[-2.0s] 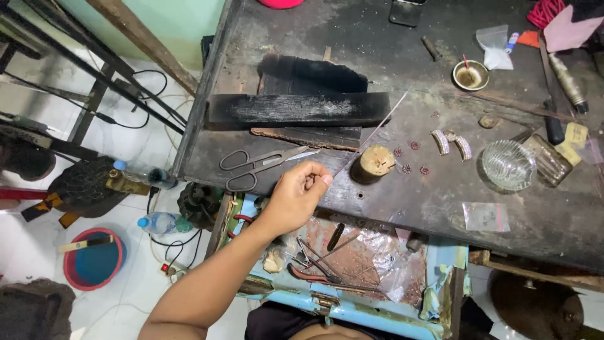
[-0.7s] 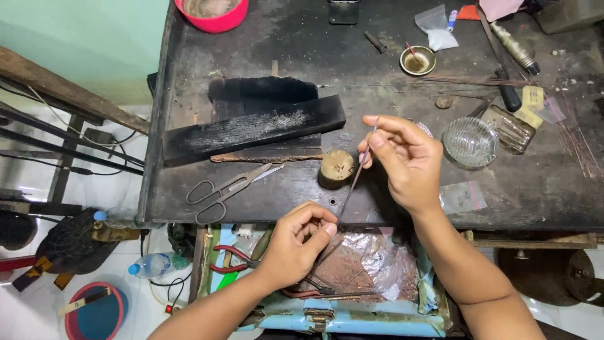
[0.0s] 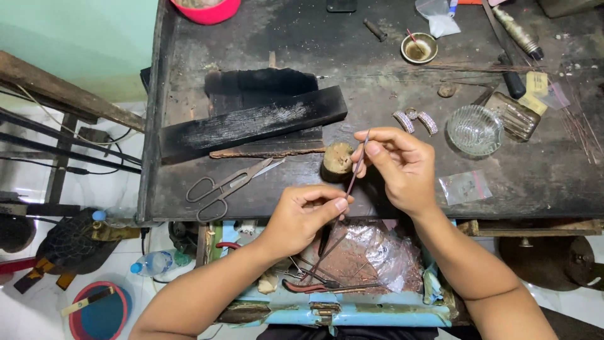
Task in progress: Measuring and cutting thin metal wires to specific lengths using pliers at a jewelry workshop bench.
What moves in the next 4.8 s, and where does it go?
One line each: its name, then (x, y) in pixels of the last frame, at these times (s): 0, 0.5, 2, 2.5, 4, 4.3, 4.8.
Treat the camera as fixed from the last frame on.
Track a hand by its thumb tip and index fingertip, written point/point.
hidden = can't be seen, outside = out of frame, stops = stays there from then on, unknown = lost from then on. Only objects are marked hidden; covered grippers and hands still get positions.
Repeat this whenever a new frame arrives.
thin copper-colored metal rod: (349, 190) (347, 190) (352, 171) (352, 174) (360, 170) stops
left hand: (346, 201)/(350, 194) (347, 197)/(350, 191) (334, 189)/(338, 183) (340, 198)/(340, 193) (342, 208)/(350, 198) stops
right hand: (368, 143)/(360, 133) (362, 152)/(355, 147) (405, 120)/(397, 120) (370, 141)/(370, 112) (371, 148)/(370, 120) (371, 148)/(372, 125) (370, 148)/(371, 125)

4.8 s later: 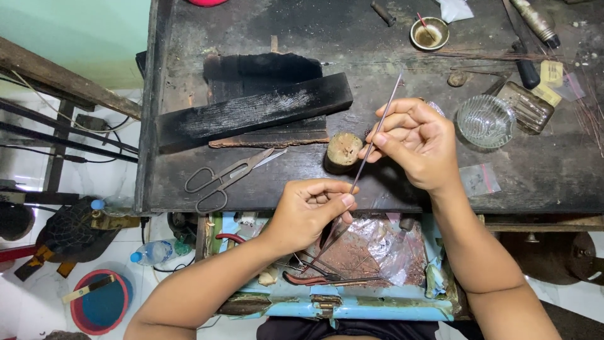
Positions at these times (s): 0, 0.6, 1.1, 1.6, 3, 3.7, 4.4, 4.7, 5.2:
thin copper-colored metal rod: (365, 161) (367, 153) (363, 158) (362, 158) (427, 134) (411, 96) (385, 97) stops
left hand: (350, 198)/(354, 188) (351, 193)/(357, 184) (352, 195)/(355, 188) (352, 194)/(354, 187) (314, 166)/(321, 165) (336, 189)/(340, 183) (346, 202)/(352, 197) (348, 203)/(354, 196) (348, 204)/(352, 181)
right hand: (378, 137)/(380, 113) (367, 156)/(365, 128) (357, 165)/(360, 142) (358, 163)/(359, 138) (378, 151)/(400, 140) (377, 141)/(389, 104) (372, 144)/(371, 104) (372, 143)/(370, 103) (370, 144)/(368, 110)

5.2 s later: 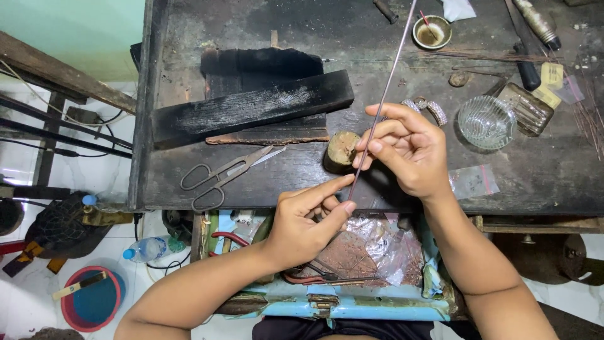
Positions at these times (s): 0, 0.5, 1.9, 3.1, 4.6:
thin copper-colored metal rod: (384, 96) (383, 97) (387, 97) (452, 113) (388, 98)
left hand: (348, 203)/(352, 180) (348, 206)/(352, 180) (351, 200)/(357, 200) (331, 176)/(333, 168) (352, 205)/(348, 194)
right hand: (371, 143)/(370, 109) (370, 143)/(369, 110) (360, 169)/(359, 150) (400, 135)/(411, 127) (365, 162)/(377, 104)

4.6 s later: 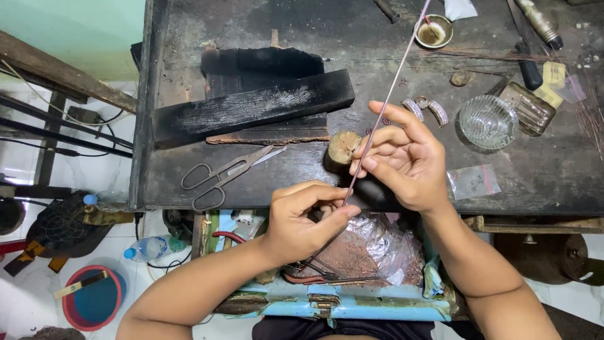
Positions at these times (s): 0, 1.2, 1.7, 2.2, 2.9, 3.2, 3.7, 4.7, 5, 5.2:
thin copper-colored metal rod: (388, 98) (376, 99) (377, 99) (386, 96) (395, 98) (391, 99) (382, 130) (420, 185) (412, 191) (403, 192)
left hand: (352, 206)/(348, 194) (346, 198)/(354, 193) (346, 195)/(354, 191) (350, 201)/(356, 196) (355, 211)/(361, 208) (357, 215)/(363, 207) (357, 212)/(363, 201) (326, 186)/(320, 178) (343, 201)/(339, 173) (343, 195)/(340, 183)
right hand: (364, 162)/(377, 105) (356, 177)/(364, 109) (356, 176)/(366, 106) (367, 159)/(376, 102) (376, 154)/(385, 103) (384, 142)/(383, 106) (380, 140)/(384, 110) (375, 191)/(378, 185) (375, 191)/(379, 188) (366, 194)/(371, 191)

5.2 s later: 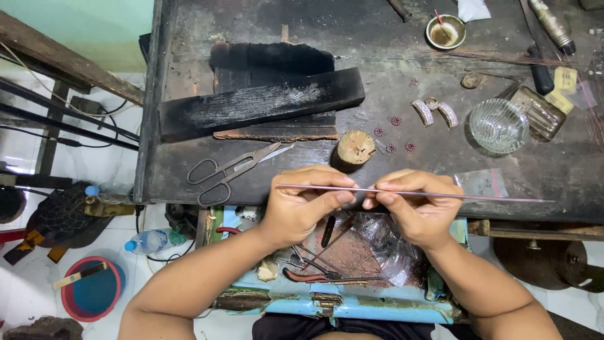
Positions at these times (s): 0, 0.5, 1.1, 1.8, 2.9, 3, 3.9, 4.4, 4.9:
thin copper-colored metal rod: (413, 194) (410, 198) (411, 210) (414, 214) (471, 142) (465, 119) (385, 100) (395, 105) (391, 108)
left hand: (352, 195)/(350, 183) (353, 196)/(352, 184) (356, 205)/(352, 199) (357, 204)/(354, 202) (356, 200)/(354, 196) (365, 213)/(363, 201) (362, 219)/(368, 187) (366, 227)/(376, 179) (360, 219)/(373, 176)
right hand: (375, 194)/(380, 191) (365, 197)/(372, 195) (367, 206)/(372, 204) (368, 208)/(373, 208) (409, 172)/(407, 165) (409, 164)/(405, 154) (385, 108)/(387, 74) (392, 119)/(395, 86) (390, 116)/(392, 84)

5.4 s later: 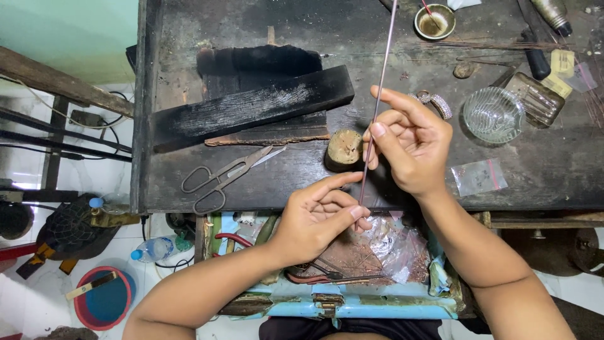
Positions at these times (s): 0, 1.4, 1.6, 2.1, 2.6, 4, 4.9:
thin copper-colored metal rod: (377, 106) (386, 121) (376, 136) (368, 159) (373, 176) (356, 222) (355, 220)
left hand: (359, 211)/(363, 173) (367, 230)/(370, 189) (359, 215)/(362, 179) (360, 221)/(361, 185) (366, 234)/(371, 198) (358, 207)/(361, 175) (358, 206)/(363, 182)
right hand: (374, 123)/(376, 89) (389, 108)/(392, 81) (379, 123)/(380, 94) (373, 135)/(373, 106) (388, 119)/(387, 94) (381, 126)/(374, 103) (369, 141)/(361, 122)

